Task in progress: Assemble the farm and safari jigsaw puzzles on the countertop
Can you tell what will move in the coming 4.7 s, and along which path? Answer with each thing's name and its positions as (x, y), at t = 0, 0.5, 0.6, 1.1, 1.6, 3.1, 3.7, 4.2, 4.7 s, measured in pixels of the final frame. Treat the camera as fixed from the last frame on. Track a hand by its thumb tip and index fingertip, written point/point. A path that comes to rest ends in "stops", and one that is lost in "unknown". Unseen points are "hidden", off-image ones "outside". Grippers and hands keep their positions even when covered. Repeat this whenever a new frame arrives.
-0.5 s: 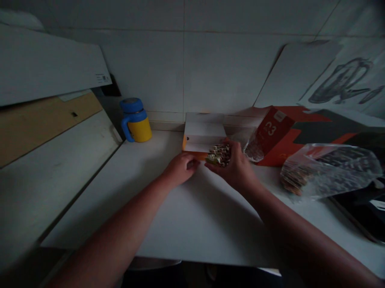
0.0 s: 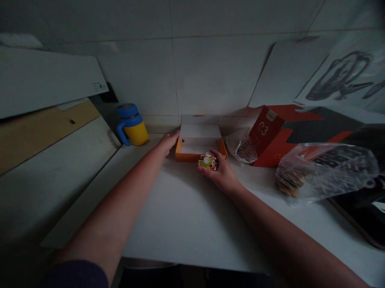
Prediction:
orange cardboard box with open lid: (200, 144) (201, 140) (201, 137) (200, 132) stops
stack of jigsaw pieces: (208, 162) (208, 155) (207, 153) (204, 151) (201, 170) (201, 174) (201, 176) (201, 176) (209, 164)
left hand: (183, 131)/(181, 138) (186, 130)/(185, 129) (185, 129)/(185, 128) (180, 130)/(176, 128) (204, 184)/(200, 159) (205, 190)/(202, 158) (204, 192)/(201, 160) (200, 194)/(199, 162) (200, 180)/(197, 155)
right hand: (199, 169)/(209, 151) (199, 160)/(208, 147) (198, 159)/(207, 146) (195, 159)/(206, 142) (199, 185)/(204, 156) (198, 197)/(202, 158) (200, 192)/(200, 163) (201, 195)/(201, 164) (211, 165)/(204, 162)

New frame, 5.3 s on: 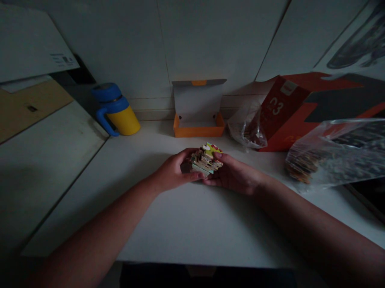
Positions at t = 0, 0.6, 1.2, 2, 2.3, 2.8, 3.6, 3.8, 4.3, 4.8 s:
stack of jigsaw pieces: (206, 160) (202, 167) (203, 165) (206, 164) (204, 163) (205, 163) (207, 163) (207, 162) (215, 152) (232, 144)
left hand: (203, 178)/(201, 152) (205, 172)/(206, 155) (194, 154)/(201, 149) (208, 164)/(198, 148) (210, 166)/(198, 147) (214, 170)/(201, 149) (210, 170)/(201, 148) (211, 172)/(201, 147) (196, 157)/(193, 141) (205, 170)/(204, 140)
right hand: (213, 154)/(201, 161) (209, 161)/(198, 167) (206, 180)/(205, 155) (198, 181)/(200, 154) (198, 182)/(200, 151) (203, 176)/(199, 156) (202, 178)/(201, 154) (203, 178)/(202, 152) (214, 158)/(207, 148) (254, 131)/(221, 134)

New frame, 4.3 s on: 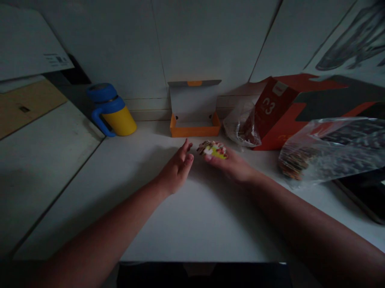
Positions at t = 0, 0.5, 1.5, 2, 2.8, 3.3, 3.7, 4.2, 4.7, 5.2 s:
stack of jigsaw pieces: (211, 151) (227, 143) (213, 160) (210, 163) (208, 164) (216, 155) (221, 149) (214, 152) (206, 163) (207, 164)
left hand: (192, 156)/(190, 141) (201, 168)/(200, 139) (209, 180)/(210, 151) (211, 186)/(209, 149) (211, 183)/(211, 150) (209, 185)/(200, 139) (203, 174)/(198, 141) (204, 173)/(202, 141) (194, 161)/(200, 146) (205, 182)/(200, 150)
right hand: (209, 157)/(203, 147) (248, 131)/(216, 133) (233, 143)/(200, 153) (228, 146)/(194, 161) (225, 147)/(194, 162) (236, 139)/(200, 152) (242, 136)/(206, 146) (225, 146)/(205, 146) (199, 179)/(204, 154) (202, 183)/(204, 150)

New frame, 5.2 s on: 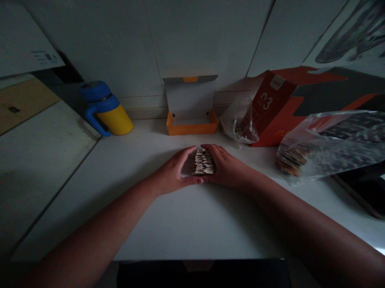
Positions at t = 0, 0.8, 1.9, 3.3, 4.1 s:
right hand: (199, 181)/(200, 148) (202, 178)/(202, 147) (203, 183)/(203, 143) (203, 181)/(203, 145) (202, 178)/(206, 140)

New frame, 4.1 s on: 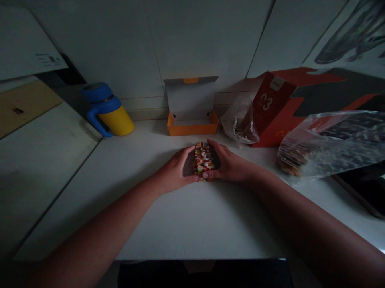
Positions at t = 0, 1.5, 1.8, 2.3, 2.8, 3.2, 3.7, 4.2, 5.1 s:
stack of jigsaw pieces: (204, 160) (203, 160) (203, 163) (193, 154) (187, 148) (192, 157) (190, 159) (186, 156) (183, 149)
green and white jigsaw piece: hidden hidden hidden hidden hidden (196, 160) (196, 159) (199, 153) (208, 160)
left hand: (199, 179)/(196, 147) (198, 180)/(196, 143) (201, 179)/(201, 147) (202, 165)/(194, 144) (190, 150)/(192, 145) (200, 170)/(194, 148) (203, 172)/(196, 151) (199, 165)/(194, 150) (188, 153)/(183, 144)
right hand: (203, 178)/(207, 141) (201, 185)/(197, 144) (203, 189)/(198, 150) unknown

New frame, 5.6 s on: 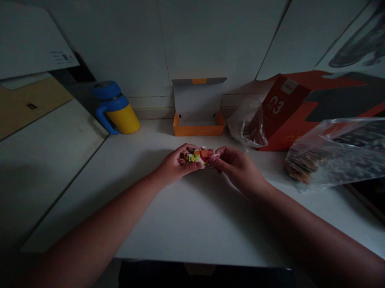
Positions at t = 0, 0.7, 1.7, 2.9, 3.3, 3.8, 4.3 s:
stack of jigsaw pieces: (194, 157) (182, 147) (182, 147) (191, 157) (187, 151) stops
green and white jigsaw piece: hidden hidden (212, 164) hidden hidden (226, 156) (226, 156)
red barn jigsaw piece: (207, 156) (195, 182) stops
yellow-green jigsaw piece: hidden (183, 143) (182, 143) (204, 158) (213, 148) (212, 173) (211, 181)
left hand: (203, 166)/(199, 152) (187, 143)/(182, 140) (187, 144)/(182, 141) (202, 160)/(199, 153) (189, 145)/(186, 142) (187, 144)/(185, 141) (190, 147)/(188, 144)
right hand: (210, 159)/(214, 161) (202, 177)/(198, 162) (219, 169)/(218, 161) (208, 160)/(213, 163) (218, 148)/(222, 152) (218, 171)/(222, 173) (222, 182)/(226, 183)

